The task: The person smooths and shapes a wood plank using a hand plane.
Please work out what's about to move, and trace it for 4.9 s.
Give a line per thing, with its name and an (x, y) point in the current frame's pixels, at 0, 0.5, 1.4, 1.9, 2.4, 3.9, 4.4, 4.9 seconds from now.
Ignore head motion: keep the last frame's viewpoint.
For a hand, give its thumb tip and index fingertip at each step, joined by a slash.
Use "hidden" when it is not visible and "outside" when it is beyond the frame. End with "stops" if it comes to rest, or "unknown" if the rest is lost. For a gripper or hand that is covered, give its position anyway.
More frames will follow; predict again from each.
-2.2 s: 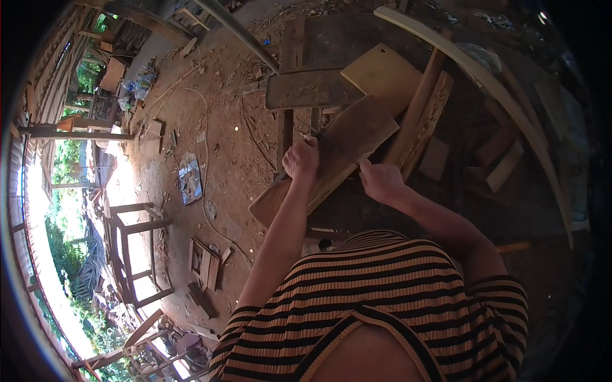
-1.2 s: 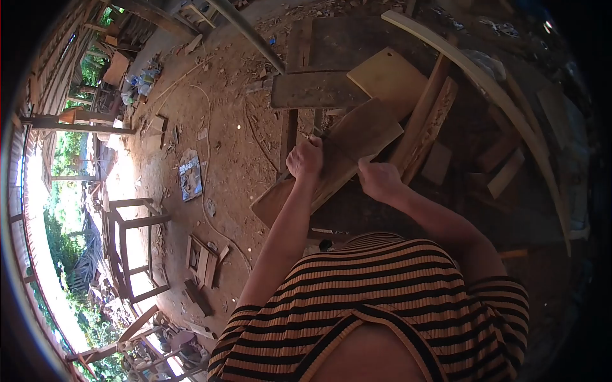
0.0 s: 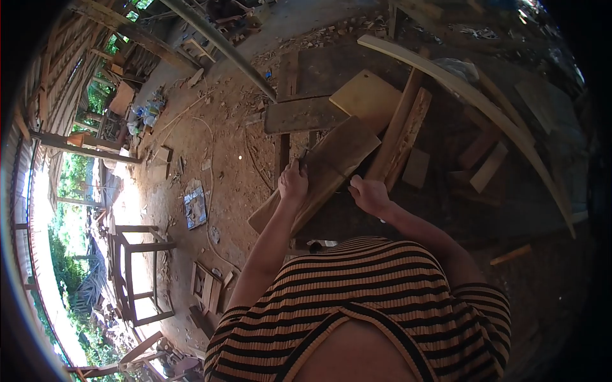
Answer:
long flat metal file: (332, 167) (341, 162) (352, 159) (331, 163) (335, 167) (313, 158) stops
thin dark tapered wood strip: (302, 162) (307, 177) (291, 172) (298, 184) (301, 179) (288, 181) stops
left hand: (303, 167)/(296, 159) (309, 182)/(305, 172) (267, 179)/(270, 178) (280, 190)/(287, 194) (307, 180)/(298, 168) (295, 156)/(295, 165) stops
right hand: (351, 188)/(358, 185) (368, 193)/(377, 193) (372, 198)/(380, 199) (352, 191)/(361, 189) (356, 192)/(363, 189) (326, 171)/(331, 167) stops

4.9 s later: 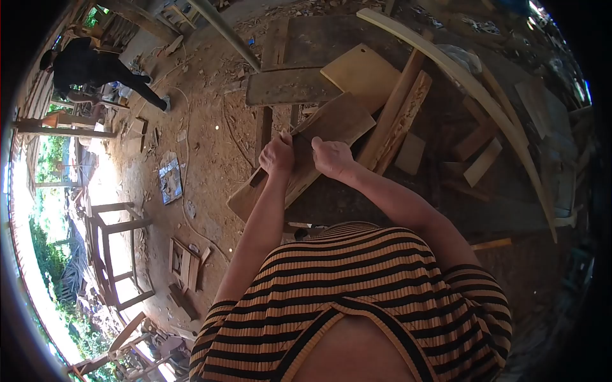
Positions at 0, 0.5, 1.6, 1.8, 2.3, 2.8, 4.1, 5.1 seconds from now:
long flat metal file: (301, 136) (302, 136) (361, 143) (361, 144) (354, 142) (355, 144) (312, 131) (311, 118)
thin dark tapered wood strip: (274, 160) (272, 159) (284, 159) (265, 154) (296, 161) (291, 148) (296, 135) (299, 131)
left hand: (284, 131)/(283, 143) (282, 131)/(282, 144) (268, 132)/(268, 135) (259, 152)/(263, 153) (290, 173)/(288, 177) (297, 152)/(290, 136) (294, 131)/(290, 136) (300, 129)/(292, 136)
right hand: (320, 152)/(320, 150) (317, 154)/(321, 152) (376, 184)/(382, 185) (376, 185)/(383, 186) (372, 182)/(380, 184) (371, 182)/(379, 183) (325, 148)/(329, 144) (325, 134)/(330, 132)

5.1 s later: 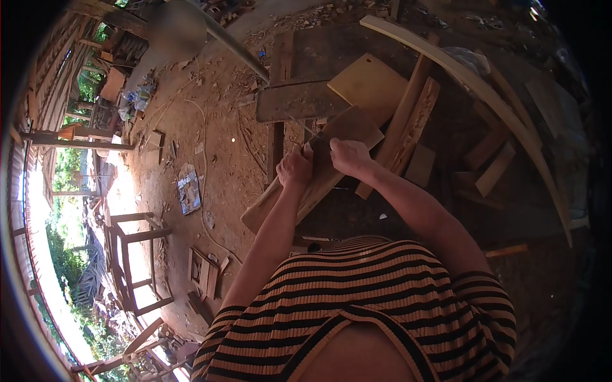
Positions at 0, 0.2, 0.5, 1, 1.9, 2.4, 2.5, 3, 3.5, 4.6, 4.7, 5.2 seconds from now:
long flat metal file: (318, 136) (317, 134) (322, 138) (321, 138) (333, 144) (333, 144) (323, 137) (318, 134) (319, 134) (317, 137) (329, 147) (328, 147)
right hand: (333, 151)/(337, 148) (337, 155)/(342, 154) (336, 154)/(341, 151) (335, 152)/(338, 150) (354, 165)/(354, 163) (354, 165)/(355, 163) (338, 153)/(339, 152) (333, 149)/(333, 148) (334, 149)/(333, 148) (330, 151)/(335, 149) (342, 164)/(348, 161) (343, 165)/(347, 162)

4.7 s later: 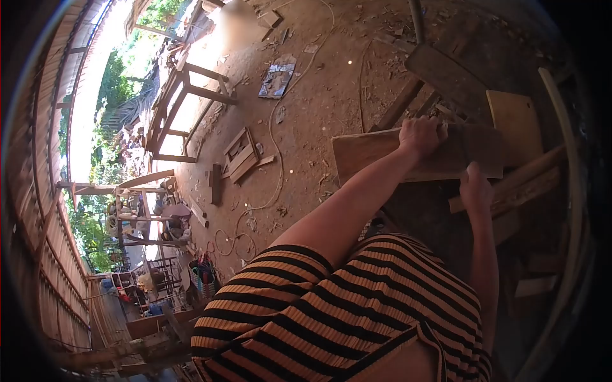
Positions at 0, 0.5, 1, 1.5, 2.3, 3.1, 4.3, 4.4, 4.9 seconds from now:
long flat metal file: (466, 147) (465, 146) (464, 149) (467, 154) (469, 139) (467, 145) (462, 127) (467, 143) (467, 138)
right hand: (465, 171)/(470, 173) (465, 173)/(470, 174) (466, 176)/(470, 176) (467, 184)/(473, 185) (470, 163)/(471, 161) (465, 170)/(470, 170) (463, 150)/(468, 150) (467, 172)/(471, 171) (470, 171)/(472, 172)

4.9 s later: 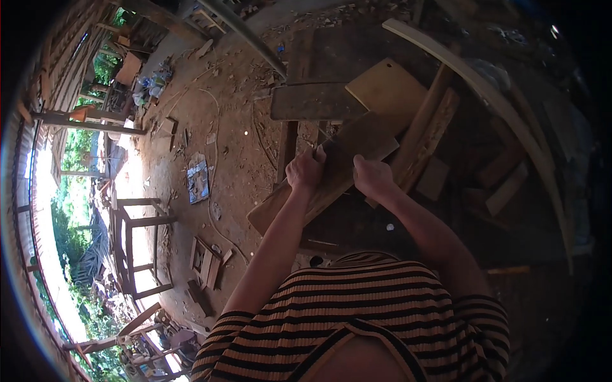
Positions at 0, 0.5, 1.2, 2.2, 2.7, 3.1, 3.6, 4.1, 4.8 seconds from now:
long flat metal file: (338, 145) (346, 151) (348, 153) (350, 153) (354, 158) (356, 163) (376, 160) (338, 139) (339, 144)
right hand: (358, 168)/(361, 167) (363, 175)/(363, 173) (367, 180)/(368, 179) (371, 183)/(372, 181) (373, 190)/(375, 187) (373, 191)/(378, 189) (394, 204)/(401, 202) (358, 170)/(368, 168) (350, 163)/(356, 162)

